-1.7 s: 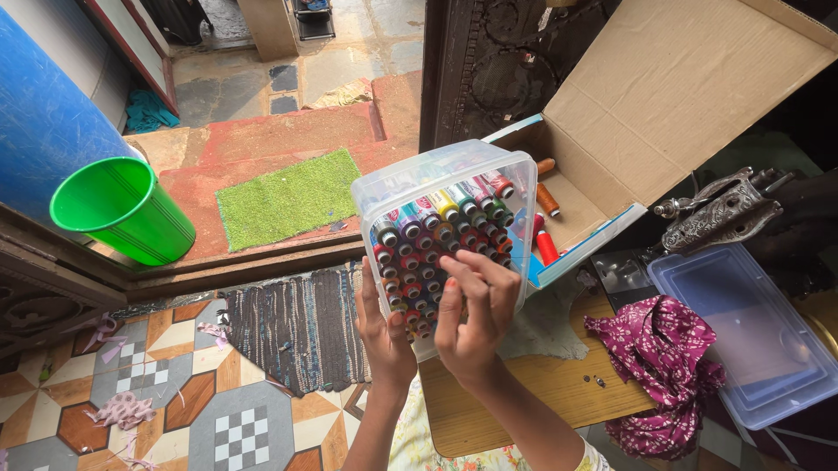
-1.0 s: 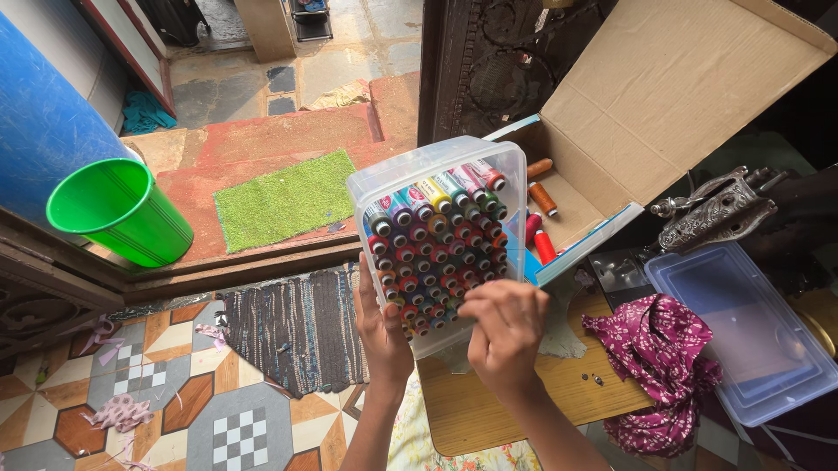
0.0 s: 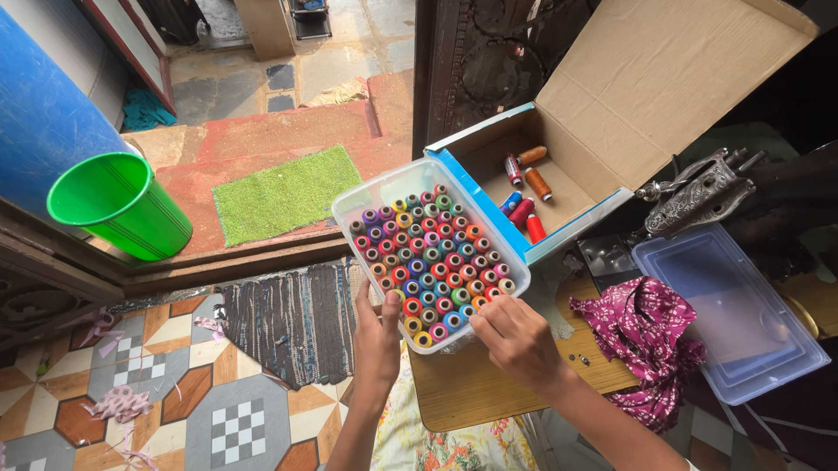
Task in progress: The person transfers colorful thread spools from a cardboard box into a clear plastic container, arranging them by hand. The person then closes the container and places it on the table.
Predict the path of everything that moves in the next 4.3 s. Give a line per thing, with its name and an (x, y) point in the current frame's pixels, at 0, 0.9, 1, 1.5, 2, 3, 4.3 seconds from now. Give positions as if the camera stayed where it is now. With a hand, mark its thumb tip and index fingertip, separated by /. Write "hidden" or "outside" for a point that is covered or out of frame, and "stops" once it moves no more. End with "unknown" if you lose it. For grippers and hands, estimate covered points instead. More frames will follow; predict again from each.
clear plastic container of thread spools: (429, 256) (465, 310) stops
olive green thread spool: (357, 228) (357, 228) (357, 228) (399, 265) (465, 367) (526, 303) (627, 222)
clear spool wrapper with white label: hidden hidden hidden (404, 267) (467, 368) (471, 322) (109, 350)
left hand: (391, 295)/(364, 280) (363, 319)/(350, 296) (364, 321)/(351, 298) (369, 321)/(356, 297) (451, 352)/(464, 312) (476, 328)/(475, 306) (138, 322)/(164, 323)
right hand: (491, 329)/(478, 318) (441, 297)/(446, 288) (401, 290)/(397, 284) (409, 269)/(409, 254) (482, 413)/(494, 401) (547, 303)/(549, 280) (622, 238)/(652, 234)

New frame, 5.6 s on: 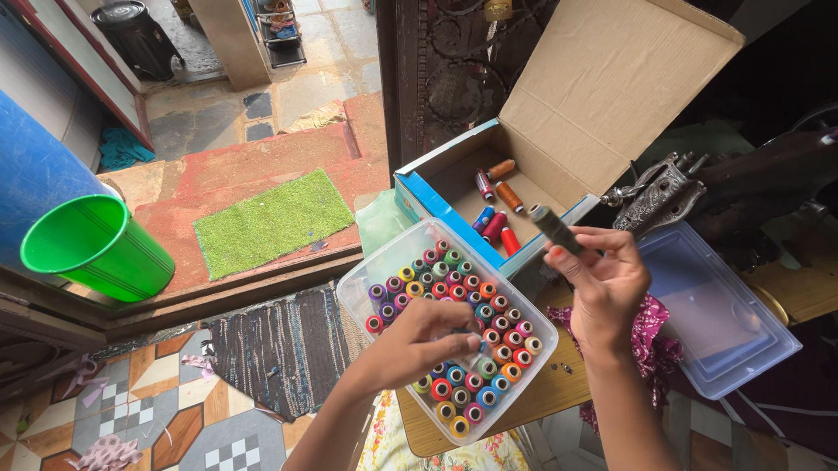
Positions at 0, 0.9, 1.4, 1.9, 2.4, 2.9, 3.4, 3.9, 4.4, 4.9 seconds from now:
olive green thread spool: (557, 232) (551, 295) (590, 407) (542, 336) (523, 340) (537, 359) (528, 375) (515, 346) (500, 347) (496, 348)
clear spool wrapper with white label: (469, 351) (463, 331) (450, 329) stops
left hand: (476, 342)/(465, 351) (513, 351)/(466, 245) (538, 376)/(539, 368) (526, 389)/(534, 379) (513, 394)/(524, 382) (510, 387)/(522, 374) (500, 359)/(506, 349) (517, 362)/(518, 332) (505, 360)/(504, 328) (497, 358)/(493, 326)
right hand: (557, 255)/(582, 241) (571, 313)/(599, 296) (591, 397)/(597, 369) (555, 368)/(562, 348) (541, 367)/(546, 347) (547, 379)/(547, 358) (547, 378)/(542, 355) (528, 363)/(530, 339) (520, 362)/(520, 335) (515, 358)/(516, 332)

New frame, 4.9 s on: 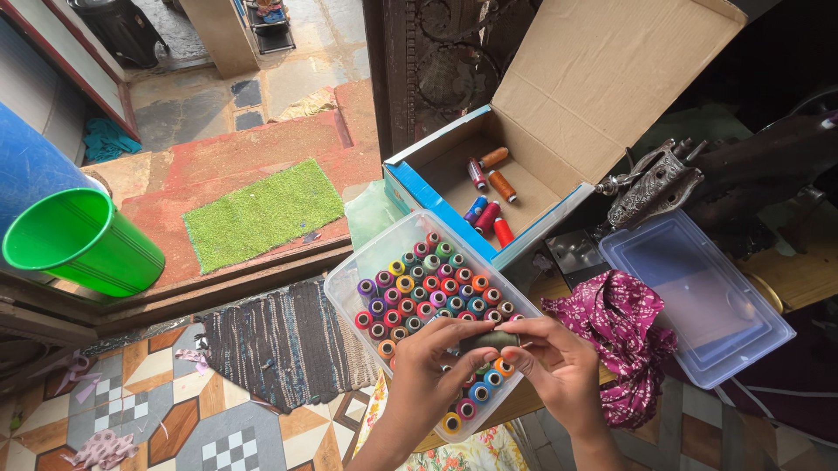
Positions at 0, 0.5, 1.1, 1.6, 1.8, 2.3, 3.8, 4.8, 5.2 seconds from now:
olive green thread spool: (490, 341) (496, 347) (479, 330) (481, 322) (486, 323) (471, 332) (495, 272) (474, 287) (456, 302)
clear spool wrapper with white label: (440, 319) (445, 332) (435, 327) (436, 324) (444, 323) (454, 330) (490, 271) (469, 286) (450, 301)
left hand: (490, 353)/(487, 320) (436, 363)/(457, 304) (442, 343)/(454, 311) (452, 340)/(461, 305) (461, 342)/(464, 308) (473, 352)/(472, 320) (335, 260)/(341, 253) (339, 266)/(353, 262) (332, 269)/(347, 263)
right hand: (509, 352)/(510, 325) (515, 360)/(519, 337) (500, 346)/(499, 325) (502, 339)/(500, 315) (507, 341)/(507, 318) (496, 350)/(496, 324) (506, 299)/(517, 270) (486, 311)/(494, 283) (470, 324)/(474, 294)

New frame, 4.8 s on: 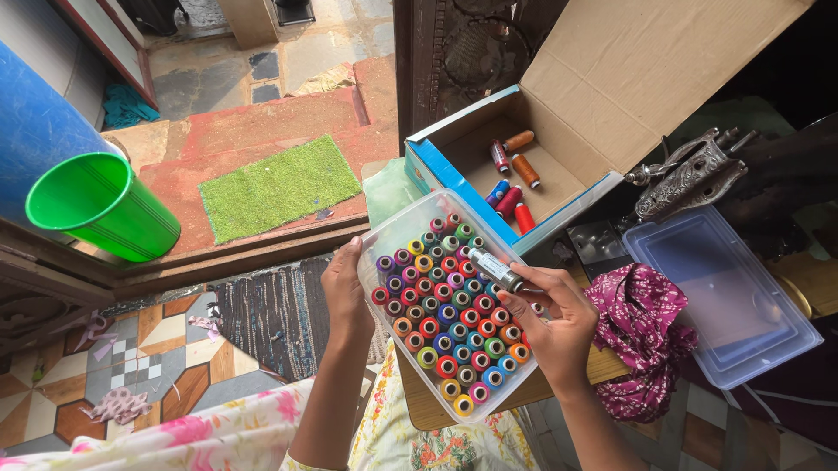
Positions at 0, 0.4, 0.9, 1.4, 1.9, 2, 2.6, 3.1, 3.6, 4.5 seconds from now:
clear plastic container of thread spools: (454, 306) (449, 308) (458, 310) (473, 321) (476, 324) (470, 322) (435, 286) (439, 284) (439, 285) (438, 291)
olive green thread spool: (495, 270) (475, 284) (422, 296) (394, 293) (391, 306) (391, 306) (391, 306) (391, 306) hidden hidden
clear spool wrapper with white label: (492, 267) (472, 281) (417, 294) hidden hidden hidden hidden hidden hidden hidden
maroon thread spool with blue label: (499, 156) (499, 156) (499, 156) (499, 156) (499, 156) (499, 156) (499, 156) (488, 158) (434, 206) (341, 244)
left hand: (355, 243)/(368, 240) (348, 245)/(363, 240) (346, 242)/(369, 237) (368, 253)/(387, 237) (379, 262)/(397, 242) (374, 261)/(394, 239) (327, 239)/(345, 218) (334, 237)/(350, 216) (352, 244)/(366, 218) (340, 242)/(360, 217)
right hand: (505, 295)/(515, 267) (488, 307)/(493, 277) (439, 316)/(435, 282) (399, 309)/(395, 281) (430, 294)/(414, 267) (429, 294)/(412, 258) (551, 144)/(545, 128) (490, 172)/(485, 160) (442, 227)/(438, 197) (383, 248)/(369, 232)

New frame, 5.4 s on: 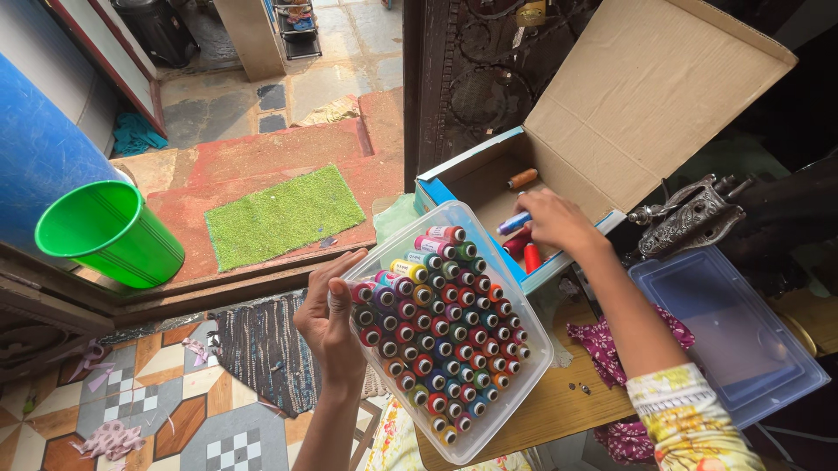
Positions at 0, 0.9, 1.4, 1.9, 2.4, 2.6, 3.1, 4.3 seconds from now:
clear plastic container of thread spools: (445, 331) (446, 349) (451, 346) (454, 342) (444, 341) (445, 340) (449, 342) (450, 349)
blue thread spool: (515, 222) (377, 304) (366, 296) stops
left hand: (341, 279)/(360, 257) (366, 298)/(381, 269) (354, 291)/(373, 265) (354, 287)/(373, 263) (337, 280)/(355, 262) (341, 277)/(359, 258) (349, 275)/(363, 259) (361, 288)/(376, 266)
right hand: (527, 223)/(519, 211) (388, 302)/(388, 288) (482, 239)/(478, 233) (568, 204)/(567, 194) (521, 243)/(510, 235) (489, 255)/(476, 230) (471, 238)/(474, 224) (419, 287)/(408, 263)

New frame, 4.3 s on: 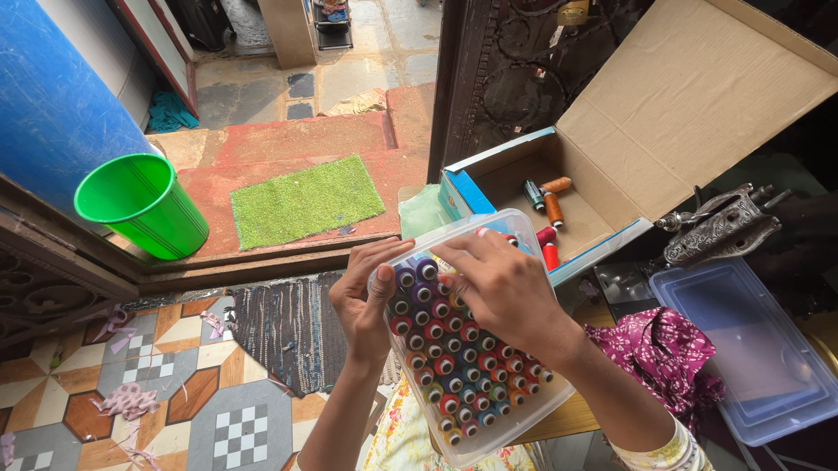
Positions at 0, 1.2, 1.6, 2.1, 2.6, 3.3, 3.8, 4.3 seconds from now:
brown thread spool with white label: hidden (560, 175) (473, 244) (437, 259) stops
teal thread spool with blue label: (534, 195) (534, 195) (534, 195) (534, 195) (537, 194) (529, 214) (461, 247) (450, 249)
right hand: (449, 273)/(440, 248) (560, 194)/(574, 177) (482, 261)/(483, 233) (508, 224)/(503, 212) (538, 210)/(534, 194) (543, 227)/(542, 202) (472, 259)/(468, 241) (479, 264)/(460, 243)

